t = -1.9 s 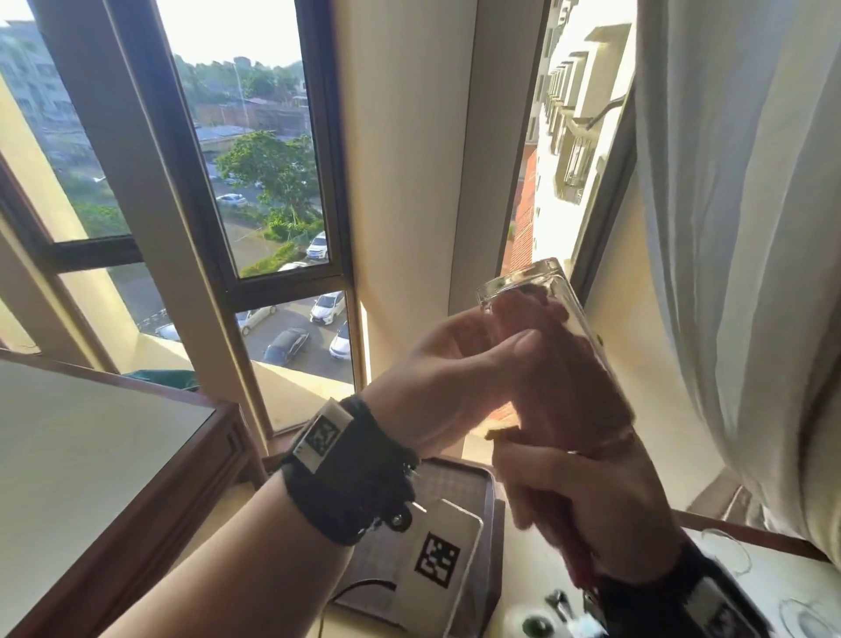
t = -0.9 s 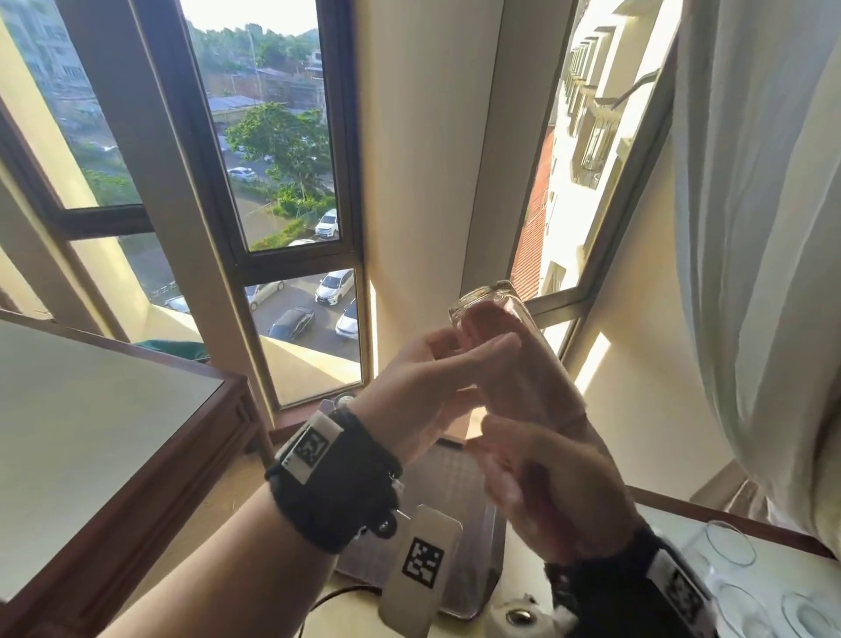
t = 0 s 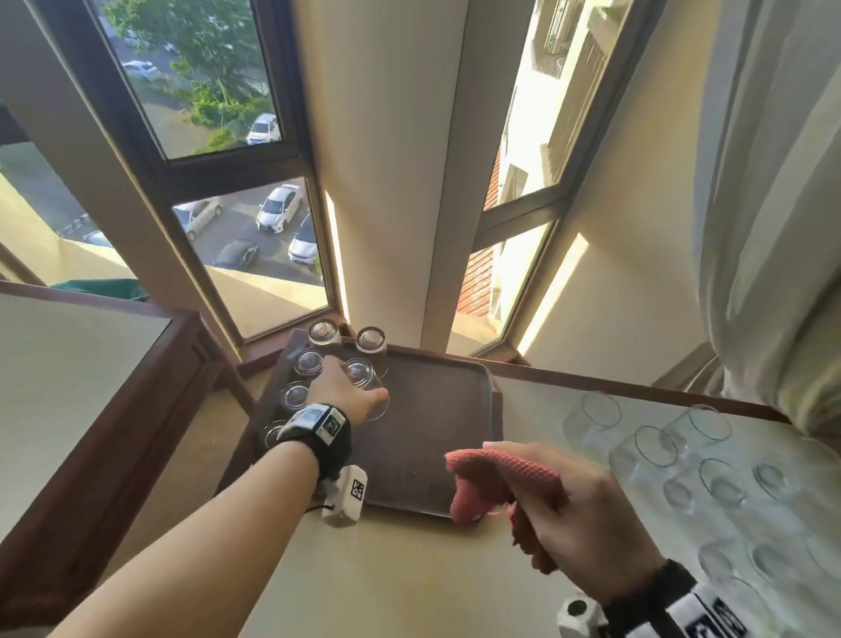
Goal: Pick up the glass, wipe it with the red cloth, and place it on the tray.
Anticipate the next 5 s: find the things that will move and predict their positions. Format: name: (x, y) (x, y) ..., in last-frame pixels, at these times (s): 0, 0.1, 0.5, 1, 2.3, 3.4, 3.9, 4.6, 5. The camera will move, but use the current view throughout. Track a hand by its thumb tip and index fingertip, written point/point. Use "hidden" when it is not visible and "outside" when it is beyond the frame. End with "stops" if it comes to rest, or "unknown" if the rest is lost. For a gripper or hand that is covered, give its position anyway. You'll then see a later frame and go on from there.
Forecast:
red cloth: (497, 479) (510, 484) (558, 511) (644, 514) (724, 447) (700, 317) (763, 278) (742, 308) (754, 289)
clear drinking glass: (591, 420) (591, 420) (591, 420) (591, 420) (614, 403) (600, 325) (652, 317) (639, 270) (627, 259)
left hand: (388, 392)/(345, 370) (384, 392)/(342, 370) (382, 388)/(344, 366) (449, 384)/(400, 355) (635, 356)/(591, 363) (580, 196)/(608, 247) (626, 184)/(656, 256) (658, 151)/(662, 229) (675, 107)/(631, 202)
right hand: (506, 477)/(486, 447) (518, 477)/(498, 450) (558, 498)/(539, 476) (636, 494)/(617, 481) (739, 421)/(708, 456) (750, 375)/(640, 252) outside/(629, 275) (789, 382)/(656, 284) (790, 364)/(646, 298)

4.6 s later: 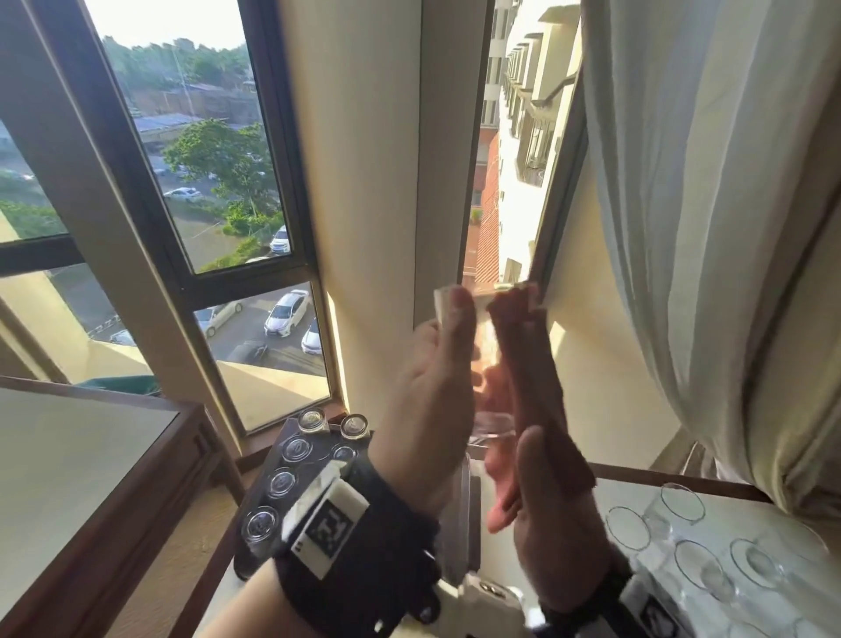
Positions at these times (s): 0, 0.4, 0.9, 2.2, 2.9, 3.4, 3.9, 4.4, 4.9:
red cloth: (528, 388) (519, 376) (513, 397) (534, 330) (497, 396) (502, 380) (491, 405) (504, 350) (525, 330)
clear drinking glass: (480, 364) (472, 357) (466, 341) (476, 354) (459, 330) (471, 328) (459, 333) (476, 356) (492, 361)
left hand: (464, 297)/(508, 335) (459, 277)/(493, 316) (448, 267)/(466, 297) (457, 291)/(489, 312) (443, 285)/(457, 299) (446, 289)/(475, 299) (515, 315)/(439, 309) (466, 321)/(470, 321) (478, 325)/(488, 332)
right hand: (538, 434)/(493, 373) (524, 421)/(474, 383) (523, 437)/(473, 383) (525, 372)/(466, 355) (503, 409)/(479, 337) (511, 400)/(450, 370) (502, 381)/(451, 347) (518, 357)/(473, 324) (524, 342)/(472, 332)

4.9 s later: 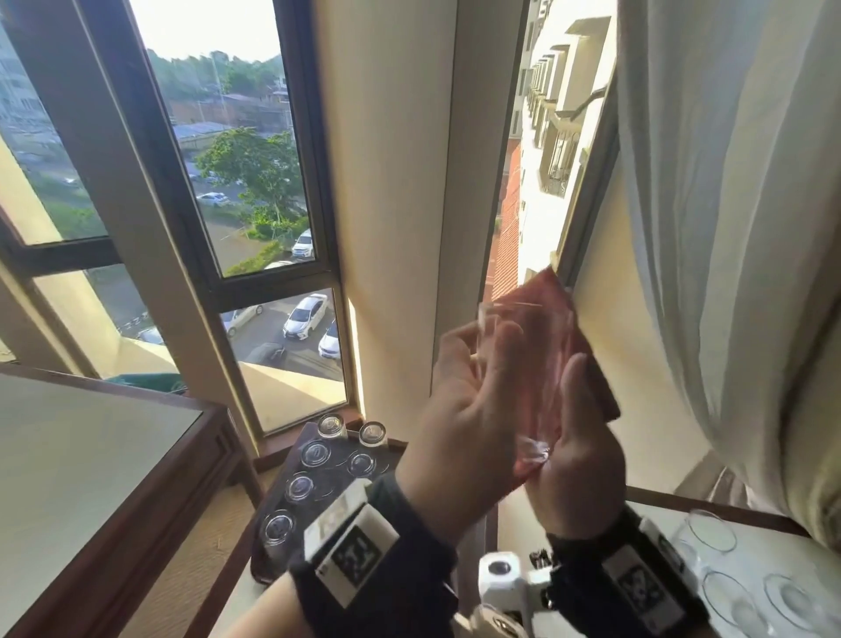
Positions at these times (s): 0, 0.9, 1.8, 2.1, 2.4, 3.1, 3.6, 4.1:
red cloth: (559, 349) (545, 379) (506, 436) (539, 371) (575, 340) (518, 436) (551, 397) (586, 339)
clear drinking glass: (526, 380) (516, 354) (472, 335) (491, 351) (524, 384) (472, 349) (501, 339) (523, 370)
left hand: (510, 342)/(518, 348) (512, 323)/(512, 321) (537, 300)/(453, 315) (487, 294)/(526, 338) (525, 345)/(519, 350) (495, 292)/(512, 331) (528, 382)/(465, 315) (513, 420)/(479, 343)
right hand: (559, 362)/(502, 348) (554, 395)/(506, 354) (517, 416)/(480, 354) (549, 414)/(513, 340) (575, 364)/(509, 333) (532, 455)/(491, 374) (635, 362)/(554, 332) (648, 328)/(556, 356)

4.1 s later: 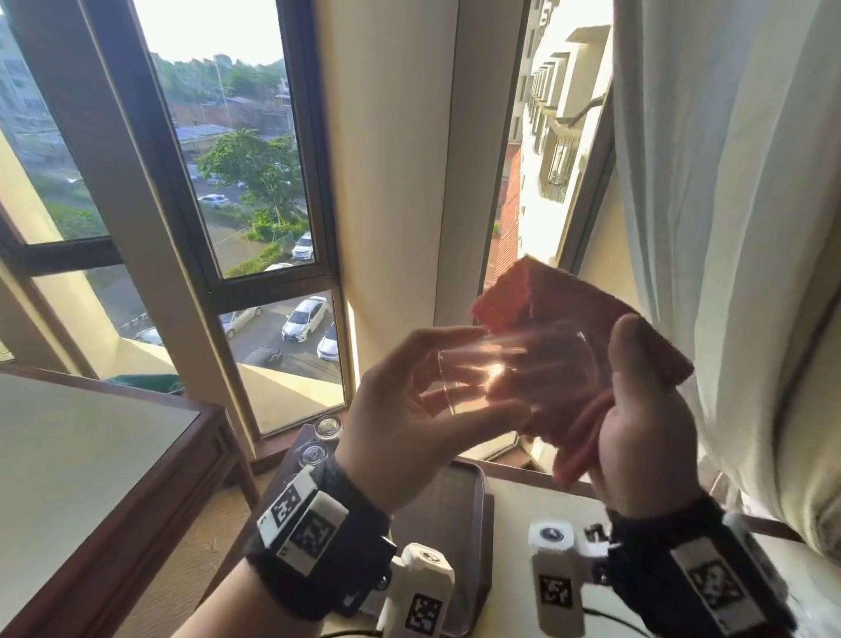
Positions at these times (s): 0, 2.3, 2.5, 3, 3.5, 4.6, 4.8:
red cloth: (578, 342) (530, 343) (543, 386) (539, 403) (554, 383) (527, 392) (514, 362)
clear drinking glass: (516, 372) (539, 324) (541, 333) (544, 347) (540, 350) (531, 344) (517, 334)
left hand: (507, 420)/(475, 345) (548, 358)/(545, 352) (538, 352)/(540, 365) (543, 364)/(519, 388) (558, 365)/(558, 369) (526, 339)/(529, 339) (528, 330)/(512, 333)
right hand: (637, 331)/(549, 358) (463, 395)/(463, 392) (497, 466)/(474, 365) (479, 480)/(474, 403) (593, 340)/(532, 355) (462, 437)/(465, 403) (481, 411)/(485, 425)

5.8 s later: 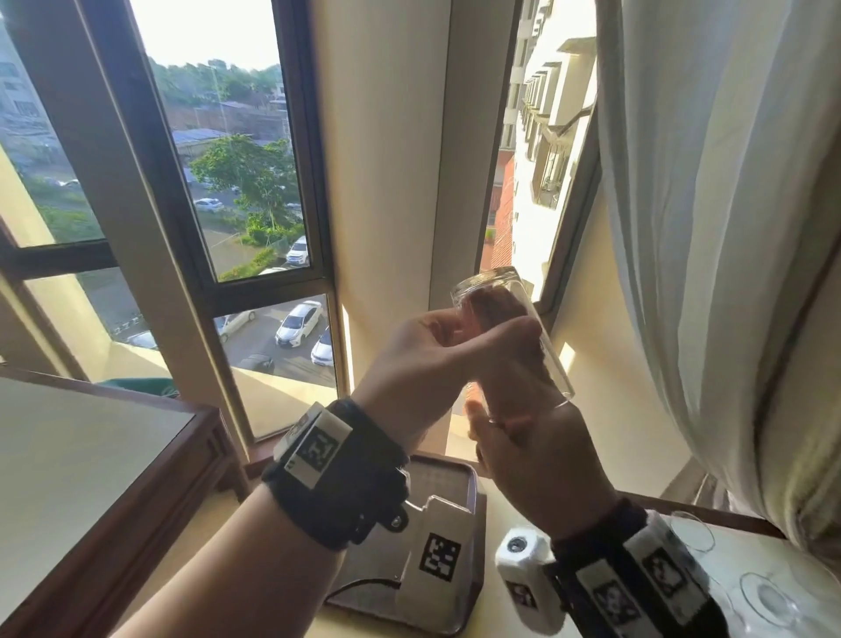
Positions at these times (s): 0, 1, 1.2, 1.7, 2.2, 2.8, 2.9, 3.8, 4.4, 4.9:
red cloth: (510, 368) (484, 394) (476, 411) (459, 522) (424, 582) (503, 602) (534, 606) outside (653, 409) (620, 347)
clear drinking glass: (513, 342) (489, 353) (471, 370) (344, 456) (339, 512) (342, 505) stops
clear drinking glass: hidden hidden hidden hidden outside outside outside outside (636, 483) (580, 406)
left hand: (529, 331)/(518, 348) (501, 349)/(499, 366) (466, 366)/(468, 358) (363, 461)/(342, 434) (356, 519)/(329, 496) (370, 512)/(328, 487) (392, 504)/(346, 478) outside (629, 410)/(664, 441) (570, 323)/(573, 350)
right hand: (480, 402)/(483, 387) (430, 423)/(440, 386) (470, 419)/(435, 376) (441, 535)/(438, 495) (428, 568)/(411, 545) (504, 587)/(486, 566) (540, 585)/(524, 565) outside (653, 467)/(653, 402) (616, 397)/(566, 351)

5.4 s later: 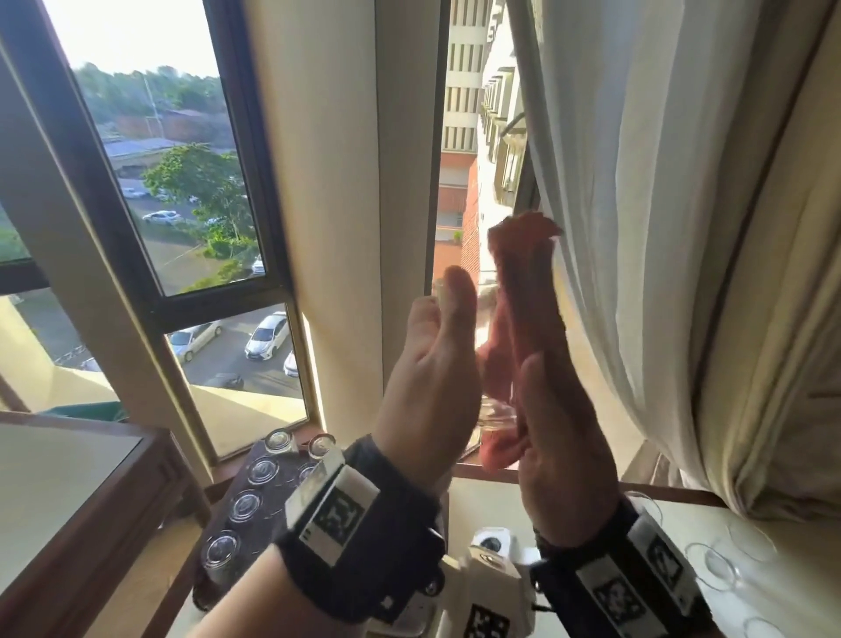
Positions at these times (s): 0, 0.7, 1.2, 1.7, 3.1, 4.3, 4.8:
red cloth: (523, 309) (530, 398) (541, 404) (547, 399) (549, 370) (503, 449) (503, 429)
clear drinking glass: (478, 355) (494, 345) (517, 365) (519, 393) (543, 399) (451, 333) (468, 346)
left hand: (454, 270)/(488, 311) (475, 292)/(501, 295) (497, 296)/(520, 319) (572, 357)/(476, 341) (600, 370)/(497, 339) (496, 263)/(440, 298) (458, 308)/(476, 322)
right hand: (538, 369)/(479, 323) (537, 419)/(495, 345) (573, 418)/(516, 338) (559, 440)/(493, 355) (588, 393)/(518, 339) (557, 492)/(466, 414) (525, 440)/(463, 411)

